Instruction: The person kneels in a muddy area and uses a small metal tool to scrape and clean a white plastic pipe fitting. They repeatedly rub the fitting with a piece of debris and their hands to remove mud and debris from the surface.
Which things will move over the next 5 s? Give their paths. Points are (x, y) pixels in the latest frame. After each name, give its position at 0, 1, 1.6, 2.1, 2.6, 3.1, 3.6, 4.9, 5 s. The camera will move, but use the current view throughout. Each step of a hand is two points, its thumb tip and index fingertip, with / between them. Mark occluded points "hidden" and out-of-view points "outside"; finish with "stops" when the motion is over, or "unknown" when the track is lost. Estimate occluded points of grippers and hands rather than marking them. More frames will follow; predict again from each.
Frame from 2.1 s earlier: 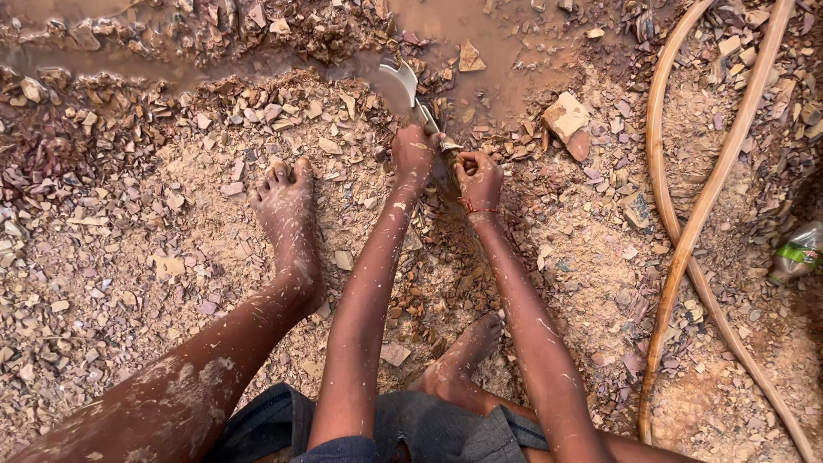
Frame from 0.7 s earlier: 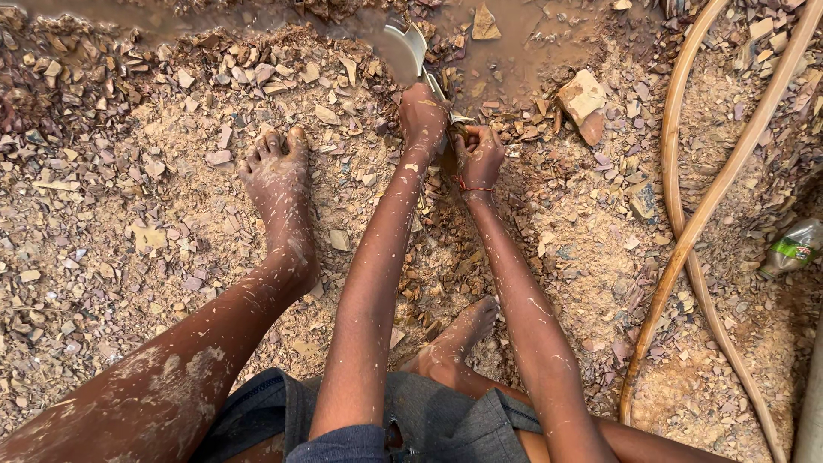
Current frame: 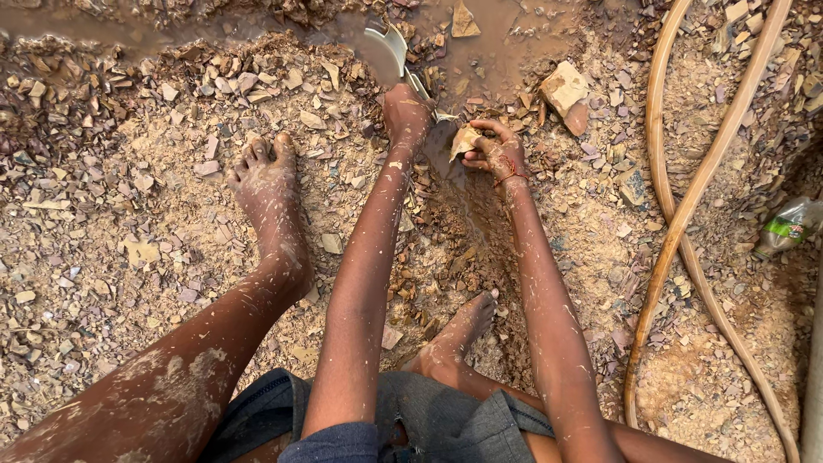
flat reddish-brown stone shard: (463, 141) (448, 138) (459, 132) (511, 114) (548, 109) stops
left hand: (433, 101)/(419, 97) (433, 103)/(419, 100) (433, 102)/(419, 102) (433, 102)/(419, 103) (381, 69)/(381, 82) (400, 98)/(400, 108) (435, 100)/(416, 110) (338, 59)/(346, 72) (336, 61)/(348, 75)
right hand: (474, 140)/(473, 123) (459, 130)/(454, 137) (472, 123)/(472, 127) (526, 107)/(524, 104) (492, 111)/(491, 88) (467, 125)/(456, 94) (456, 113)/(448, 97) (410, 163)/(412, 130) (409, 163)/(413, 126)

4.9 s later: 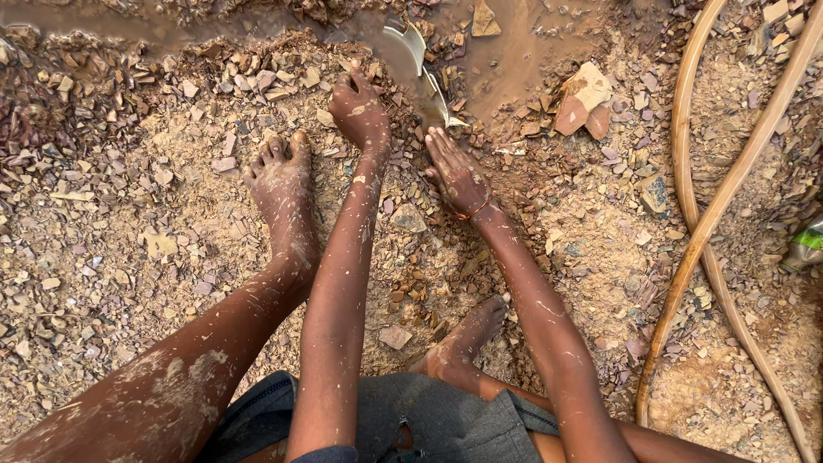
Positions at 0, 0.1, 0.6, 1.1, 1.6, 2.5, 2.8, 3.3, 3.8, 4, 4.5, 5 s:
left hand: (354, 65)/(362, 77) (353, 67)/(364, 81) (352, 74)/(365, 90) (429, 121)/(425, 110) (447, 151)/(430, 135) (434, 131)/(399, 59) (424, 127)/(406, 76) (412, 115)/(414, 94) (430, 125)/(404, 66) (430, 126)/(408, 69) (433, 127)/(414, 82) (403, 101)/(404, 88)
right hand: (426, 168)/(428, 135) (424, 168)/(429, 131) (428, 163)/(431, 130) (501, 110)/(499, 88) (496, 108)/(479, 91) (480, 106)/(475, 86) (479, 111)/(474, 85) (479, 119)/(472, 86) (476, 121)/(471, 86) (476, 124)/(470, 86) (457, 126)/(442, 107) (424, 145)/(433, 107)

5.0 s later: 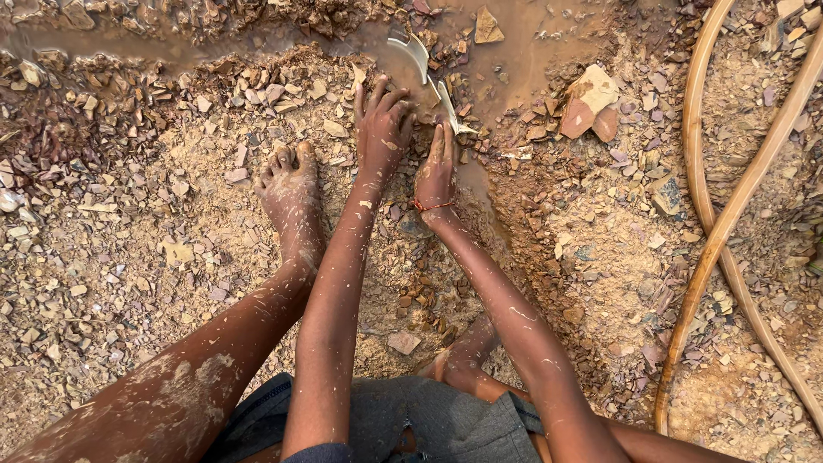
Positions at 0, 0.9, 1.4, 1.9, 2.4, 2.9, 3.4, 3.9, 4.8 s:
left hand: (411, 118)/(412, 106) (412, 119)/(422, 95) (410, 135)/(418, 118) (404, 106)/(399, 97) (383, 104)/(388, 72) (376, 90)/(384, 54) (360, 85)/(363, 54) (360, 98)/(360, 66) (356, 102)/(358, 84)
right hand: (434, 159)/(440, 122) (418, 136)/(433, 98) (420, 148)/(425, 114) (382, 189)/(375, 171) (405, 141)/(399, 113) (393, 82)/(389, 43) (397, 75)/(392, 46) (392, 117)/(392, 101) (384, 74)/(367, 38)

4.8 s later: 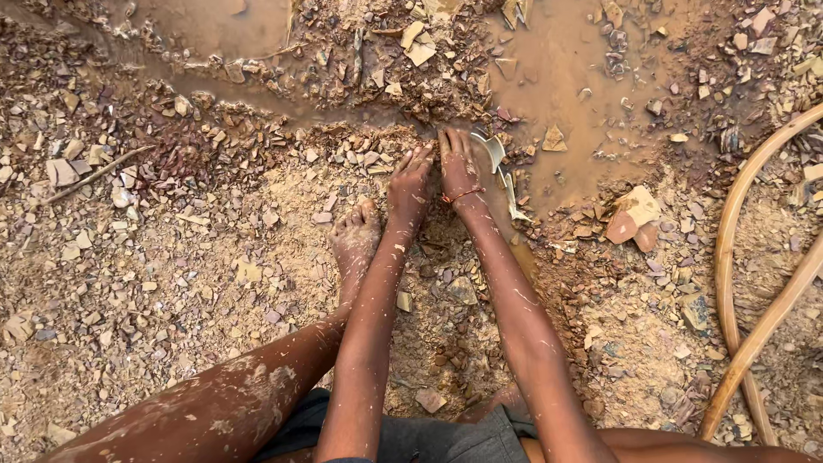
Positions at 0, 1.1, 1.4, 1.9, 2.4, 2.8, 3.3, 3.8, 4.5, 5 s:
narrow jagged white plastic pipe piece: (511, 195) (511, 195) (511, 195) (511, 195) (511, 195) (511, 195) (511, 195) (511, 195) (489, 170) (488, 169)
left hand: (426, 176)/(430, 163) (420, 162)/(424, 154) (420, 163)/(424, 150) (419, 170)/(421, 153) (422, 178)/(426, 166) (421, 173)/(426, 163) (421, 170)/(425, 155) (461, 203)/(487, 191) (501, 201)/(510, 194) (498, 199)/(516, 189)
right hand: (451, 160)/(443, 132) (465, 181)/(467, 157) (466, 190)/(473, 176) (475, 222)/(481, 199) (479, 249)/(481, 221) (477, 244)/(484, 226) (487, 248)/(487, 215) (498, 241)/(500, 213) (492, 225)/(495, 208) (490, 236)/(492, 211)

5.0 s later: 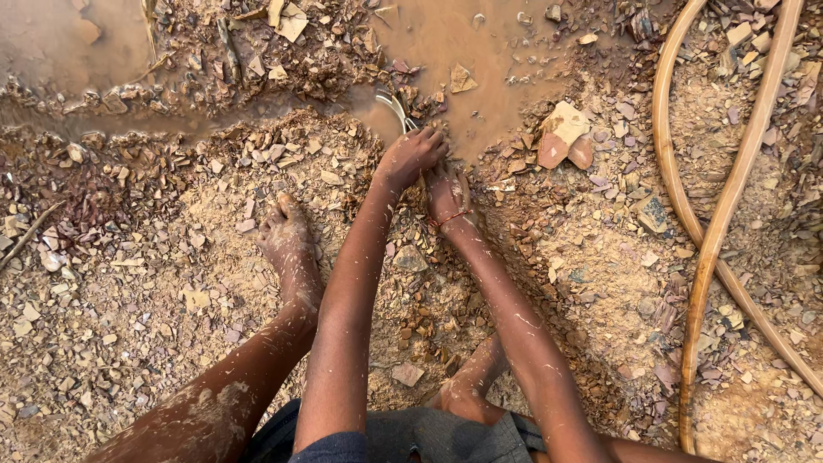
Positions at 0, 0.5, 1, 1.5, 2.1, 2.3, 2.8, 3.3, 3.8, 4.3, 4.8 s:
narrow jagged white plastic pipe piece: (411, 125) (413, 123) (413, 125) (416, 123) (416, 122) (415, 120) (412, 122) (417, 130) (422, 138) stops
left hand: (429, 155)/(444, 139) (429, 155)/(443, 140) (428, 156)/(442, 139) (432, 154)/(443, 142) (433, 154)/(441, 143) (433, 153)/(442, 139) (430, 156)/(439, 142) (422, 160)/(442, 140) (400, 178)/(410, 151) (395, 168)/(396, 148) (391, 171)/(394, 149)
right hand: (434, 194)/(429, 167) (444, 180)/(441, 165) (454, 188)/(436, 177) (455, 187)/(438, 181) (451, 180)/(436, 174) (451, 182)/(438, 175) (452, 182)/(443, 177) (441, 190)/(428, 167) (435, 186)/(423, 162) (425, 181)/(424, 165) (424, 184)/(421, 168)

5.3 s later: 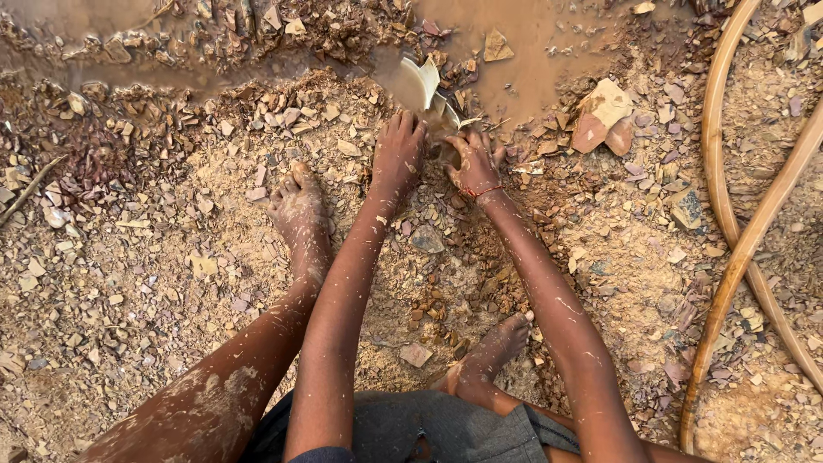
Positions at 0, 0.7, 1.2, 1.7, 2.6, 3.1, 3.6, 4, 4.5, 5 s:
left hand: (412, 140)/(421, 116) (417, 145)/(426, 120) (421, 145)/(428, 121) (422, 146)/(428, 124) (471, 168)/(454, 130) (455, 164)/(455, 140) (473, 170)/(461, 138) (463, 183)/(453, 155) (443, 169)/(440, 172) (410, 91)/(394, 60)
right hand: (448, 173)/(448, 139) (466, 182)/(452, 139) (469, 186)/(453, 138) (437, 218)/(453, 175) (460, 186)/(483, 159) (462, 183)/(466, 148) (483, 173)/(487, 141) (482, 186)/(478, 158) (451, 175)/(453, 147) (453, 163)/(447, 144)

